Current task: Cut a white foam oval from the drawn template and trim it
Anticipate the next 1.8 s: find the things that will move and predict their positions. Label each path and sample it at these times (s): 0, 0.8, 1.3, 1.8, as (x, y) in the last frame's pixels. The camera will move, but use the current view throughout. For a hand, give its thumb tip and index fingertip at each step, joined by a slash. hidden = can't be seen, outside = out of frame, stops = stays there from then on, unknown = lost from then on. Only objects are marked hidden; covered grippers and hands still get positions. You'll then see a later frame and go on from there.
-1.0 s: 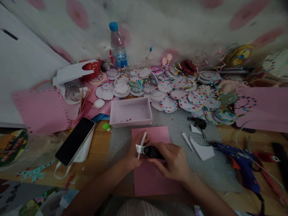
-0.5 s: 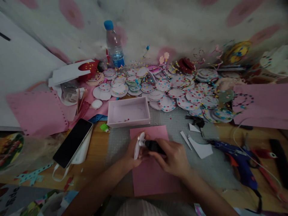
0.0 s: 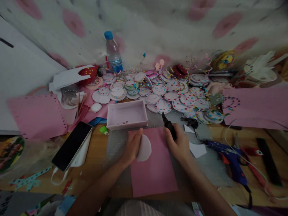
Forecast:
black craft cutter: (170, 127) (163, 127) stops
clear plastic container with colorful lid: (10, 156) (10, 156) (17, 158) (41, 142)
left hand: (144, 129)/(142, 140) (30, 169)/(41, 159) (30, 163)/(7, 159) (23, 165)/(29, 155)

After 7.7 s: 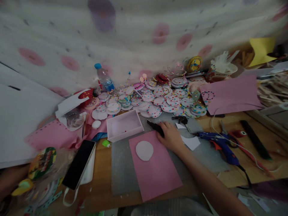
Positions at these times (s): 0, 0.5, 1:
black craft cutter: (157, 128) (161, 129) (176, 148)
right hand: (158, 132)/(158, 126) (162, 130)/(162, 125) (159, 173)/(151, 163)

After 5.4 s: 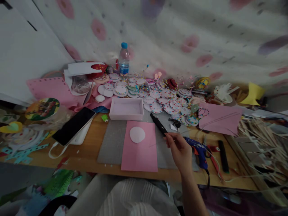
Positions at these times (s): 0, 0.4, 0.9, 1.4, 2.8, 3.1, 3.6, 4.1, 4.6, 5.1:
thin clear thread: (163, 137) (164, 138) (165, 138) (134, 126) (125, 134) (136, 147) (139, 151) (139, 151) (142, 152) (140, 150)
right hand: (168, 136)/(165, 135) (169, 135)/(166, 135) (169, 136)/(166, 135) (145, 153)/(136, 154) (160, 149)/(157, 151) (152, 152)/(149, 155) (152, 157)/(150, 159) (140, 154)/(138, 153) (145, 153)/(143, 155) (141, 151)/(139, 153)

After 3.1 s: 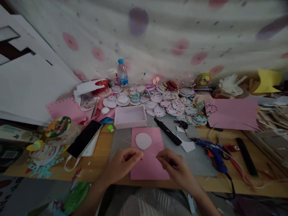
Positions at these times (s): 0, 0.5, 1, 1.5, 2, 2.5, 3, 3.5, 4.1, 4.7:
thin clear thread: (142, 154) (145, 157) (145, 157) (148, 158) (146, 156) (146, 156) (147, 157) (147, 156) (146, 160) (147, 162)
left hand: (142, 153)/(142, 162) (134, 146)/(137, 161) (144, 152)/(144, 168) (146, 153)/(146, 170) (146, 152)/(146, 162) (146, 154)/(146, 166) (147, 154)/(147, 165) (146, 154)/(147, 164) (145, 156)/(144, 166) (145, 164)/(144, 164)
right hand: (158, 158)/(156, 161) (160, 163)/(158, 165) (146, 161)/(145, 159) (150, 159)/(150, 161) (146, 157)/(146, 159) (146, 158)/(148, 158) (148, 158)/(148, 160) (148, 159)/(147, 160) (154, 169)/(146, 164) (149, 162)/(156, 167)

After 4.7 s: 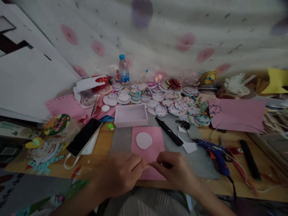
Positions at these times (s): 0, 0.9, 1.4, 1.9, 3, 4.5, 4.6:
thin clear thread: (148, 164) (147, 173) (156, 150) (150, 155) (149, 150) (150, 147) (148, 146)
left hand: (145, 166)/(144, 165) (145, 162)/(143, 176) (129, 155)/(139, 148) (143, 171)/(149, 160) (139, 165)/(148, 155) (139, 154)/(146, 146) (139, 154)/(145, 147)
right hand: (150, 163)/(156, 168) (160, 176)/(149, 174) (180, 159)/(171, 154) (155, 150)/(151, 155) (159, 156)/(152, 147) (160, 146)/(159, 147) (159, 145)/(158, 146)

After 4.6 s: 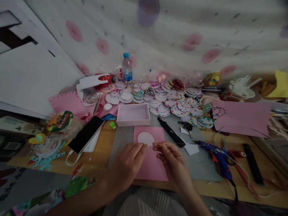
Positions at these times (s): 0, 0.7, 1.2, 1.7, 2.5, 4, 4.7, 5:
thin clear thread: (151, 146) (152, 165) (150, 162) (153, 150) (155, 171) (147, 165) (143, 171) (142, 171)
left hand: (142, 154)/(148, 147) (151, 179)/(152, 177) (149, 167)/(151, 166) (142, 156)/(146, 155) (138, 187)/(148, 176) (138, 172)/(135, 169) (136, 177)/(133, 173) (135, 178)/(133, 175)
right hand: (162, 146)/(160, 146) (159, 152)/(159, 154) (161, 151)/(160, 148) (157, 151)/(151, 153) (160, 157)/(163, 161) (155, 171)/(156, 175) (154, 178)/(141, 178) (153, 186)/(139, 182)

